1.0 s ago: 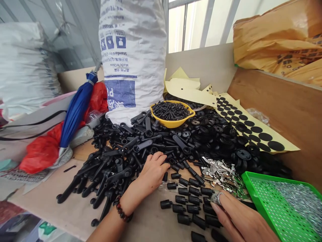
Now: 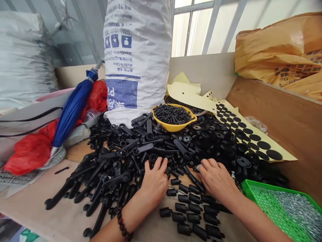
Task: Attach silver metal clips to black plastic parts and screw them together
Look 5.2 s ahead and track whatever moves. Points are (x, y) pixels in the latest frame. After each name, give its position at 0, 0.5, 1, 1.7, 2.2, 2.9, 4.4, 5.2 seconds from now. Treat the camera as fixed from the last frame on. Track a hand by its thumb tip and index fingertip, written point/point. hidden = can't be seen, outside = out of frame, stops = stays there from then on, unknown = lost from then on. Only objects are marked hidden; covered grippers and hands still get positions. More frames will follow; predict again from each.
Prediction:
small black plastic cylinder: hidden hidden hidden (209, 199) (220, 209) (220, 218) (214, 211) (214, 218)
left hand: (168, 181)/(166, 180) (166, 180)/(165, 180) (168, 180)/(170, 180) (211, 204)/(213, 196) (223, 216)/(224, 209) (223, 223)/(233, 217) (191, 183)/(196, 183) (216, 221)/(222, 217)
right hand: (203, 171)/(202, 175) (202, 171)/(198, 173) (202, 169)/(198, 172) (226, 196)/(218, 185) (240, 216)/(227, 208) (238, 225)/(235, 232) (222, 203)/(225, 214) (225, 223)/(223, 236)

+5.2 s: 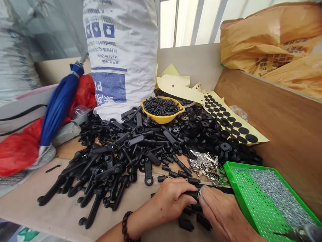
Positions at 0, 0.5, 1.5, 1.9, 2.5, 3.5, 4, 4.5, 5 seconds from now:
small black plastic cylinder: (193, 195) (193, 181) (193, 181) (193, 181) (193, 181) hidden hidden hidden hidden
small black plastic cylinder: hidden hidden hidden hidden (178, 157) (192, 175) (196, 188) (199, 189) (201, 192)
left hand: (196, 198)/(202, 195) (181, 172)/(186, 171) (177, 164)/(178, 167) (180, 161)/(181, 164) (177, 161)/(182, 160) (193, 182)/(199, 173) (196, 193)/(203, 185) (200, 194)/(206, 187) (202, 194)/(208, 190)
right hand: (203, 198)/(201, 209) (198, 181)/(203, 190) (192, 158)/(192, 160) (187, 155)/(186, 156) (187, 152)/(191, 158) (201, 172)/(199, 172) (210, 190)/(209, 198) (213, 194)/(211, 200) (214, 196)/(208, 203)

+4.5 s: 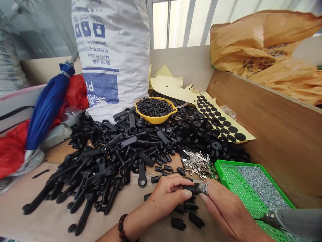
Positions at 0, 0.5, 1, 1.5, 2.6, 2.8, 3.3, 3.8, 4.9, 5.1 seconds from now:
small black plastic cylinder: (190, 190) (192, 191) (192, 195) (188, 196) (195, 197) (195, 197) (188, 203) (184, 199) (168, 196) (168, 191)
left hand: (190, 194)/(197, 187) (193, 194)/(199, 190) (193, 196)/(200, 195) (192, 199)/(198, 196) (197, 199)/(201, 197) (198, 201)/(202, 198) (191, 203)/(195, 204) (184, 198)/(189, 199) (172, 199)/(178, 195) (158, 189)/(163, 187)
right hand: (203, 194)/(201, 200) (203, 196)/(199, 202) (201, 200)/(199, 211) (198, 201)/(194, 215) (201, 196)/(198, 209) (204, 199)/(205, 213) (196, 199)/(196, 214) (191, 192)/(190, 206) (183, 199)/(180, 206) (187, 195)/(187, 199)

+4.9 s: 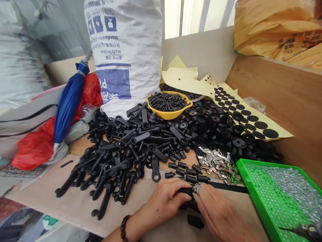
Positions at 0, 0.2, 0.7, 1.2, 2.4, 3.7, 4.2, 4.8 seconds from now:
small black plastic cylinder: hidden hidden hidden hidden hidden (210, 185) (210, 194) (204, 190)
left hand: (188, 195)/(194, 190) (173, 184)/(178, 182) (167, 179)/(171, 182) (171, 162)/(172, 164) (172, 159)/(174, 162) (216, 193)/(210, 188) (214, 202)/(218, 198) (207, 197)/(211, 190)
right hand: (202, 195)/(198, 202) (206, 192)/(205, 196) (210, 168)/(212, 176) (198, 156)/(199, 159) (196, 157)/(194, 159) (217, 182)/(219, 192) (222, 195)/(221, 202) (217, 194)/(216, 202)

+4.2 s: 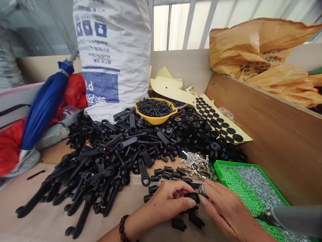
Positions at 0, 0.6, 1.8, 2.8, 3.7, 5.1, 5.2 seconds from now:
small black plastic cylinder: (192, 197) (187, 193) (191, 201) (190, 201) (191, 204) (188, 200) (189, 200)
left hand: (195, 204)/(199, 200) (190, 200)/(193, 193) (192, 201)/(197, 204) (191, 202)/(197, 201) (196, 209)/(196, 202) (195, 205)/(196, 200) (195, 205)/(196, 199)
right hand: (202, 196)/(201, 203) (198, 196)/(197, 204) (198, 203)/(196, 210) (200, 204)/(194, 210) (200, 204)/(192, 208) (200, 210)/(191, 204) (196, 201)/(191, 209)

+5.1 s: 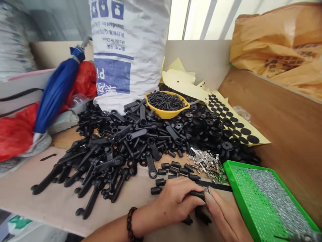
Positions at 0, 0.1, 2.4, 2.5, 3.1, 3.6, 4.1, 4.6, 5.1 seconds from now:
small black plastic cylinder: (198, 195) (199, 195) (199, 187) (199, 187) hidden hidden hidden hidden hidden
small black plastic cylinder: hidden hidden hidden hidden hidden hidden (167, 156) (177, 155) (197, 172)
left hand: (206, 200)/(207, 196) (206, 200)/(206, 195) (160, 157)/(161, 160) (160, 157)/(161, 159) (159, 156)/(159, 159) (161, 157)/(162, 160) (166, 158)/(171, 154) (181, 155)/(179, 153) (206, 175)/(203, 170)
right hand: (210, 206)/(199, 199) (206, 197)/(200, 204) unknown

